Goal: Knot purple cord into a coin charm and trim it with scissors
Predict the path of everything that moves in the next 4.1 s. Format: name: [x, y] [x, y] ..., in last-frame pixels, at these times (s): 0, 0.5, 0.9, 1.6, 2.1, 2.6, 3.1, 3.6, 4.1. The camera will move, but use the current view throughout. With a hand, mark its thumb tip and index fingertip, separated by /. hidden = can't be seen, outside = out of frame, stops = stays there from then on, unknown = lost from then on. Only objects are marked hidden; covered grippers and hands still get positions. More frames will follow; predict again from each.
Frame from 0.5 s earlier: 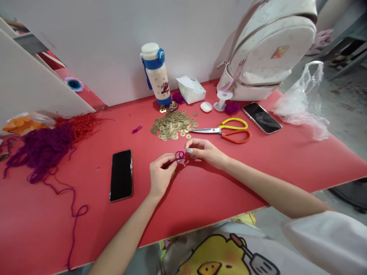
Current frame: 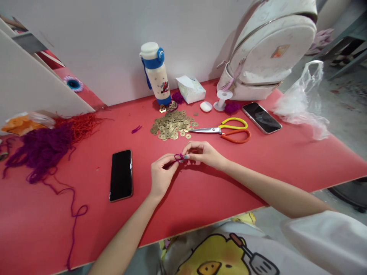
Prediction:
right hand: [184, 157]/[183, 156] [184, 155]/[184, 153] [184, 156]/[186, 156] [184, 158]/[184, 156] [188, 146]/[191, 147] [182, 158]/[183, 158] [184, 156]/[183, 154] [182, 159]/[182, 159] [182, 165]/[180, 165]

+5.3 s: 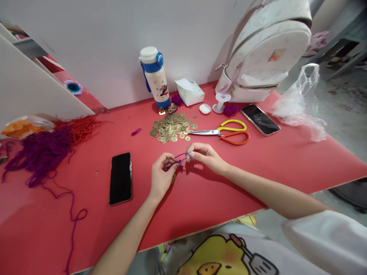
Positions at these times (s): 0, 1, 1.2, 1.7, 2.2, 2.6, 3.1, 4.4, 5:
left hand: [179, 162]/[176, 162] [183, 165]/[180, 159] [183, 164]/[184, 164] [177, 158]/[178, 159] [174, 157]/[175, 161] [181, 162]/[182, 164] [175, 160]/[178, 163] [175, 158]/[177, 161] [179, 161]/[181, 163]
right hand: [189, 153]/[190, 159] [193, 144]/[194, 149] [192, 142]/[192, 148] [187, 153]/[186, 155] [179, 167]/[179, 170] [184, 159]/[181, 162] [182, 165]/[180, 169] [184, 160]/[180, 162] [176, 173]/[178, 177]

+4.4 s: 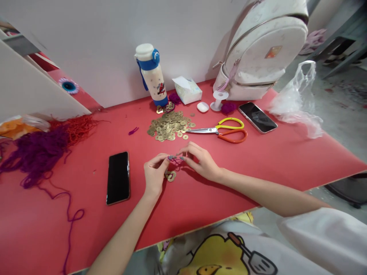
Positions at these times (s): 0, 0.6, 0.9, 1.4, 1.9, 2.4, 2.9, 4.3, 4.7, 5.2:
left hand: [173, 157]/[175, 160] [176, 160]/[178, 162] [176, 160]/[178, 162] [177, 160]/[179, 163] [175, 160]/[177, 163] [178, 160]/[182, 160] [174, 159]/[178, 160] [175, 159]/[177, 159] stops
right hand: [182, 159]/[178, 160] [173, 172]/[175, 175] [173, 171]/[174, 172] [174, 173]/[172, 173] [178, 173]/[178, 177] [186, 150]/[186, 158] [185, 148]/[184, 154] [184, 148]/[186, 148] [178, 164]/[183, 164] [180, 161]/[181, 156]

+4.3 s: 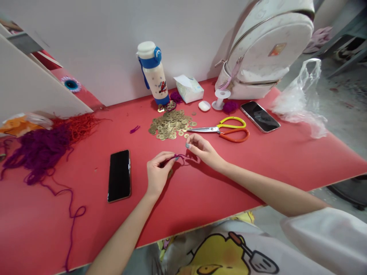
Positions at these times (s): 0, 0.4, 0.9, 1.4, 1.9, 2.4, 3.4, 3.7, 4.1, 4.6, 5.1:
left hand: [176, 158]/[178, 157] [176, 158]/[177, 158] [175, 157]/[176, 156] [179, 160]/[180, 159] [181, 161]/[181, 161] [182, 162]/[181, 162] [182, 160]/[178, 161] [179, 159]/[180, 160] [178, 158]/[178, 162] [176, 160]/[178, 163] [181, 160]/[182, 164]
right hand: [185, 146]/[187, 147] [179, 163]/[183, 163] [181, 160]/[181, 155] [180, 164]/[181, 166] [181, 163]/[182, 163] [183, 152]/[191, 163] [191, 144]/[196, 158] [185, 149]/[185, 158] [181, 160]/[181, 167] [181, 159]/[182, 166] [182, 155]/[188, 164]

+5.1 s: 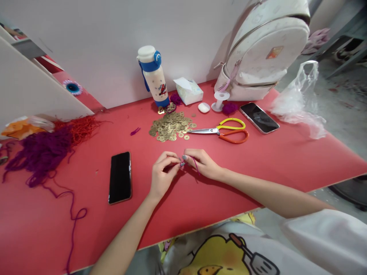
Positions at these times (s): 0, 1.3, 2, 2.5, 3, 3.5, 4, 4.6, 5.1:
left hand: [182, 162]/[182, 165] [177, 160]/[178, 160] [180, 161]/[183, 161] [178, 161]/[181, 161] [179, 161]/[182, 161] [179, 161]/[181, 160] [175, 159]/[175, 160] stops
right hand: [182, 157]/[188, 166] [179, 170]/[179, 173] [187, 150]/[188, 159] [182, 157]/[182, 158] [181, 159]/[184, 159] [186, 148]/[188, 148] [182, 155]/[183, 157] [181, 163]/[180, 163] [186, 149]/[185, 161]

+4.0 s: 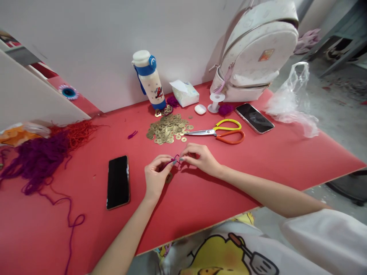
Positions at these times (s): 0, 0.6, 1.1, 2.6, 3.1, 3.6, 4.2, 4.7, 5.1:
purple cord coin charm: [175, 160] [177, 164] [176, 163] [175, 165] [179, 163] [175, 162] [175, 165] [180, 167] [177, 167]
left hand: [173, 162]/[173, 163] [177, 164]/[176, 164] [177, 163]/[173, 163] [173, 161]/[174, 164] [177, 164]/[177, 166] [174, 161]/[174, 166] [174, 163]/[175, 169] [176, 164]/[178, 167] [179, 165]/[178, 169]
right hand: [180, 158]/[181, 159] [179, 165]/[178, 165] [183, 152]/[182, 164] [178, 165]/[178, 161] [181, 156]/[180, 162] [177, 168]/[177, 168] [178, 163]/[180, 166] [179, 165]/[182, 168] [181, 156]/[183, 162]

